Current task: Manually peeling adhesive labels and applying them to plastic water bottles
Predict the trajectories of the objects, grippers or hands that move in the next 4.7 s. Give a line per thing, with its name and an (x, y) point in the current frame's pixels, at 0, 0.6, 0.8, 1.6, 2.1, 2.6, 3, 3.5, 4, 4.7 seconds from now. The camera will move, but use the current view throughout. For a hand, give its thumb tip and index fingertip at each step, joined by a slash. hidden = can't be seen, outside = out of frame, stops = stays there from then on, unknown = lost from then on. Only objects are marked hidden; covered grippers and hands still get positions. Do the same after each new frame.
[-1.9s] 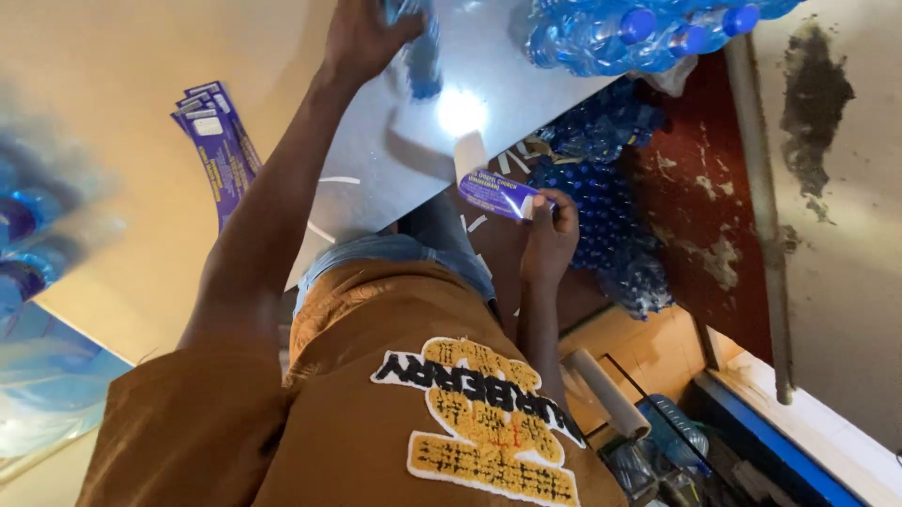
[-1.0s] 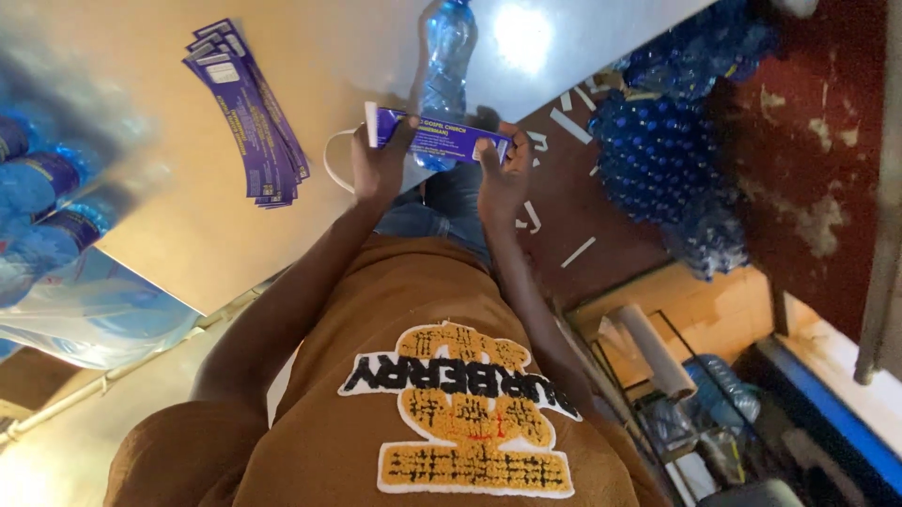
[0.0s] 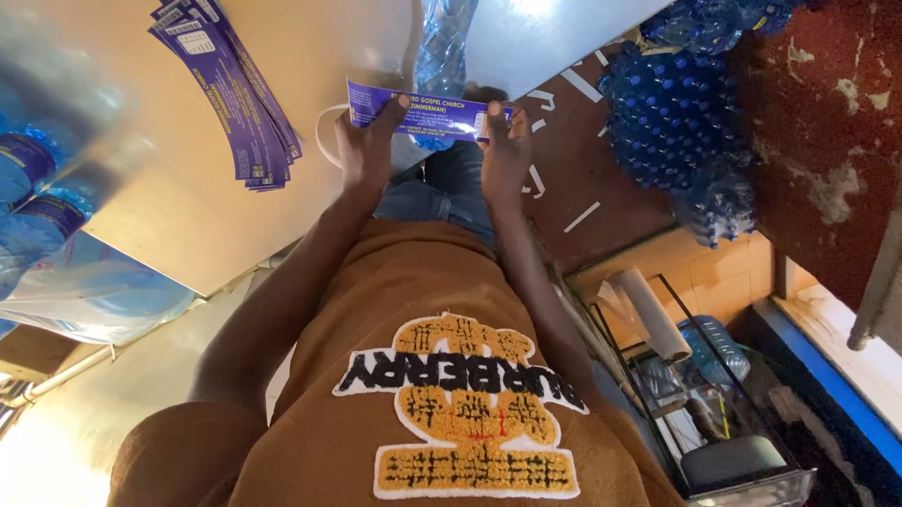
clear blue plastic water bottle: (444, 59) (444, 59) (444, 59) (433, 65) (419, 71) (389, 63) (410, 50) (456, 98) (490, 165) (392, 150)
purple adhesive label: (430, 115) (429, 115) (432, 116) (420, 112) (402, 110) (373, 110) (389, 97) (406, 129) (431, 175) (360, 170)
left hand: (410, 91)/(401, 104) (402, 98)/(399, 91) (403, 97)/(401, 91) (418, 125)/(397, 88) (391, 127)/(393, 88) (355, 117)/(361, 91) (403, 114)/(367, 70) (423, 155)/(394, 110) (452, 217)/(417, 170) (386, 181)/(342, 138)
right hand: (492, 105)/(495, 103) (496, 107)/(496, 108) (492, 107)/(494, 108) (454, 120)/(466, 98) (449, 93)/(440, 95) (413, 124)/(408, 67) (416, 9)/outside (561, 32)/(453, 14) (641, 83)/(519, 52) (462, 143)/(401, 52)

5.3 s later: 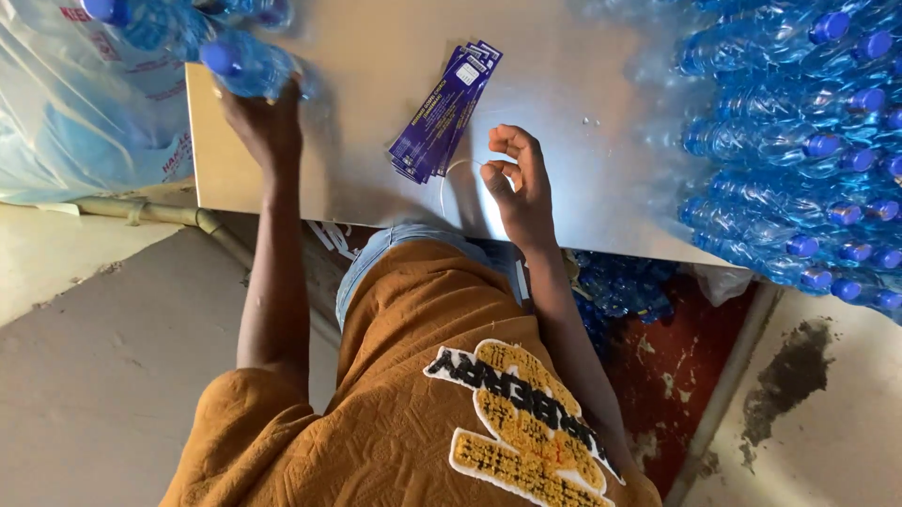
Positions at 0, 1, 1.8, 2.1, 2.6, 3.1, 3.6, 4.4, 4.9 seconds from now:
clear blue plastic water bottle: (254, 68) (224, 41) stops
purple adhesive label: (289, 77) (258, 53) stops
purple adhesive label: hidden (441, 106) (591, 176) (638, 196) (638, 219) (755, 414) (703, 350) (648, 232) (666, 218)
left hand: (296, 78)/(239, 56) (422, 77)/(428, 69) (611, 205)/(605, 168) (628, 198)/(627, 184) (621, 182)/(607, 177) (537, 291)/(531, 280) (719, 358)/(731, 354) (651, 322)/(666, 317) (670, 161)/(658, 158)
right hand: (485, 168)/(498, 133) (478, 94)/(475, 102) (599, 185)/(590, 183) (636, 214)/(621, 217) (655, 263)/(656, 263) (776, 474)/(790, 471) (694, 361)/(692, 349) (656, 321)/(672, 307) (557, 324)/(552, 322)

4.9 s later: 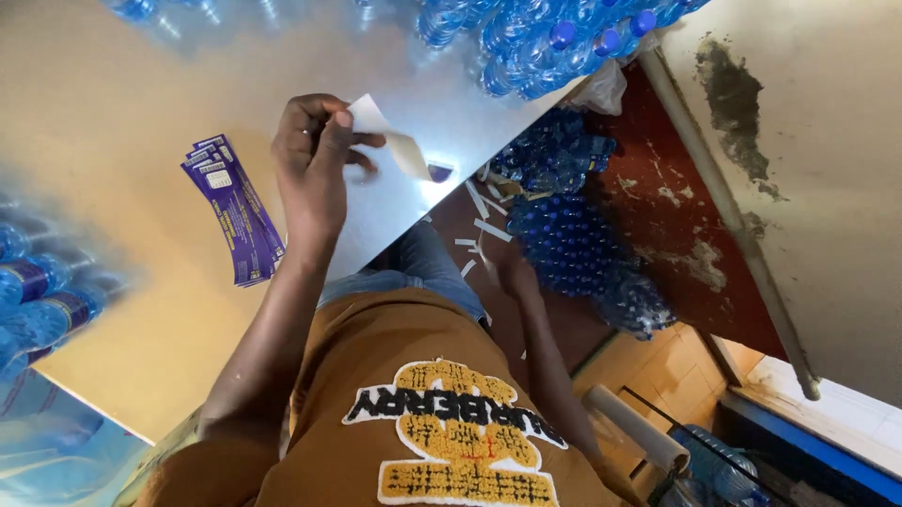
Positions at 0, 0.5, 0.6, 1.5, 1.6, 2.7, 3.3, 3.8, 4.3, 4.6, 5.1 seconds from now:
clear blue plastic water bottle: hidden hidden hidden hidden (436, 55) (356, 143) (356, 143) (356, 143) (356, 143) (349, 154) (319, 168)
purple adhesive label: (399, 144) (445, 152) (475, 189) (494, 216) (475, 214) (373, 199) (374, 200) (373, 200) (367, 205) (357, 205) (330, 214)
left hand: (339, 109)/(342, 111) (465, 213)/(453, 162) (460, 189)/(453, 155) unknown
right hand: (502, 255)/(500, 256) (491, 197)/(498, 194) (500, 205)/(505, 201) (524, 222)/(524, 220) (522, 216)/(521, 218) (415, 183)/(416, 186) (420, 187)/(421, 193) (417, 185)/(418, 194) (405, 191)/(402, 195) (387, 189)/(384, 187) (351, 178)/(340, 186)

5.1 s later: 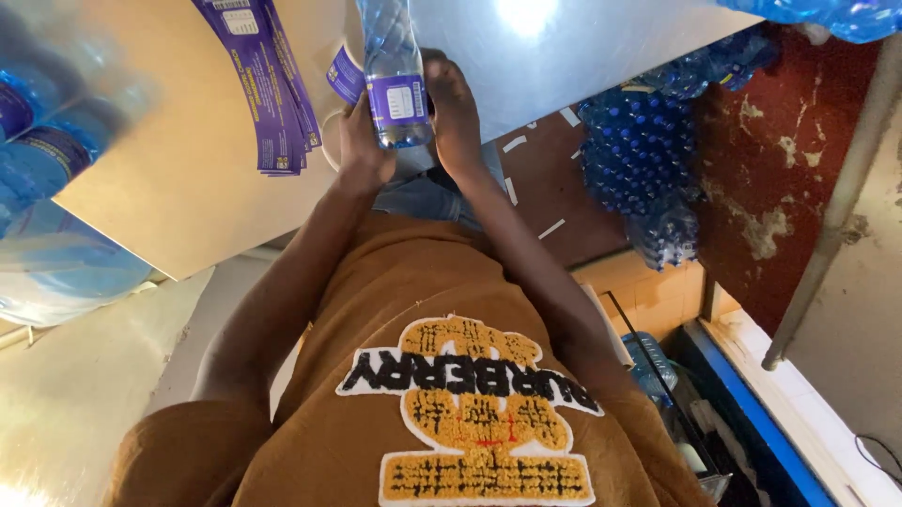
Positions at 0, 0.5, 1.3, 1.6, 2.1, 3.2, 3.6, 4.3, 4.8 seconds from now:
clear blue plastic water bottle: (395, 68) (402, 67) (444, 148) (482, 216) (477, 278) (79, 260) (57, 235) (62, 221) (62, 221)
purple adhesive label: (390, 99) (399, 108) (400, 162) (427, 200) (457, 267) (118, 229) (91, 209) stops
purple adhesive label: hidden hidden hidden hidden hidden hidden hidden (270, 90) (326, 79)
left hand: (387, 99)/(391, 95) (378, 90)/(371, 88) (436, 183)/(392, 137) (452, 239)/(413, 183) (435, 236)/(445, 224) (119, 224)/(94, 230) (100, 201)/(59, 224) (151, 167)/(133, 163) (279, 46)/(247, 25)
right hand: (433, 73)/(414, 72) (416, 29)/outside (594, 56)/(481, 35) (659, 112)/(533, 101) (626, 158)/(540, 156) (272, 169)/(257, 110) (293, 56)/(293, 9) (272, 2)/outside (378, 103)/(378, 28)

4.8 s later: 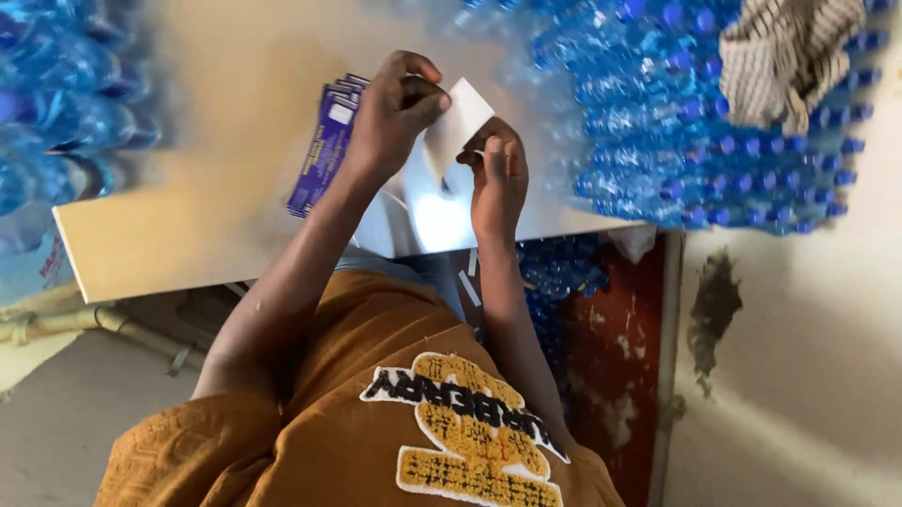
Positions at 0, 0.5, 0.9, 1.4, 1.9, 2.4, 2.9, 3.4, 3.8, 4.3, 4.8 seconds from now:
clear blue plastic water bottle: hidden hidden hidden hidden hidden hidden hidden (567, 49) (495, 139) (495, 168) (495, 168)
purple adhesive label: (455, 127) (510, 172) (517, 203) (504, 164) (486, 70) (526, 248) (689, 363) (708, 368) (587, 234) (463, 199) (454, 203)
thin white backing strip: hidden hidden hidden hidden hidden hidden (508, 250) (569, 155) stops
left hand: (446, 100)/(436, 84) (529, 182)/(519, 146) (535, 165)/(534, 165) (534, 187)/(534, 179) (468, 79)/(469, 60) (550, 259)/(552, 244) (491, 238)/(484, 241) (581, 64)/(581, 11) (515, 153)/(490, 127) (469, 186)/(440, 166) (447, 179)/(431, 187)
right hand: (487, 143)/(484, 120) (519, 176)/(501, 182) (548, 199)/(539, 193) (553, 198)/(563, 177) (501, 294)/(494, 281) (532, 256)/(534, 248) (721, 419)/(712, 419) (658, 371)/(659, 365) (597, 276)/(620, 273) (487, 230)/(501, 216) (478, 223)/(473, 224)

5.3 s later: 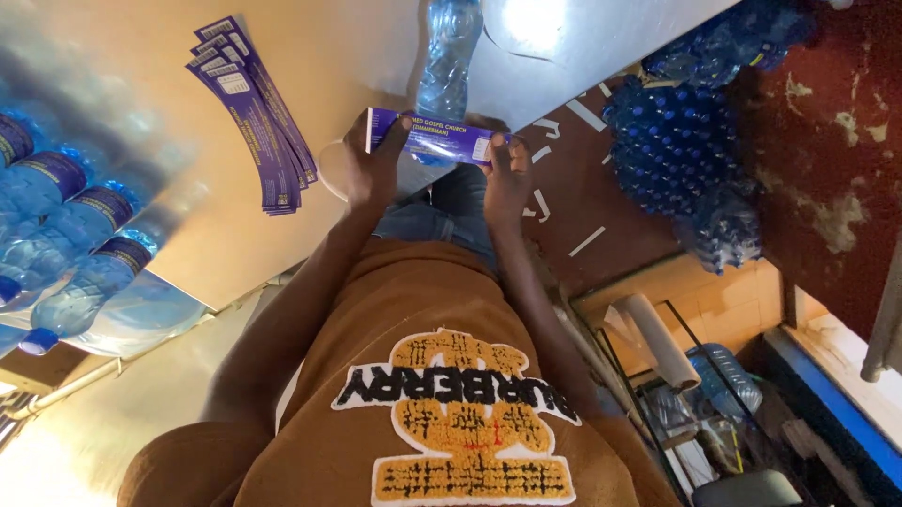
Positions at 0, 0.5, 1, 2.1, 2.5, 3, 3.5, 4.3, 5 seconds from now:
clear blue plastic water bottle: (447, 70) (447, 70) (447, 70) (394, 92) (368, 94) (348, 87) (370, 137) (383, 244) (138, 287)
purple adhesive label: (434, 138) (434, 135) (433, 136) (387, 133) (369, 130) (341, 135) (350, 185) (378, 262) (178, 243)
left hand: (412, 115)/(403, 132) (417, 110)/(407, 128) (400, 115)/(399, 123) (372, 113)/(376, 113) (385, 156)/(368, 131) (328, 119)/(326, 121) (379, 188)/(341, 152) (328, 222)/(339, 196) (188, 241)/(154, 270)
right hand: (498, 137)/(500, 133) (499, 130)/(499, 135) (496, 134)/(496, 131) (423, 118)/(417, 126) (394, 142)/(394, 126) (342, 45)/(339, 29) (506, 34)/(381, 38) (525, 133)/(384, 126) (228, 243)/(209, 176)

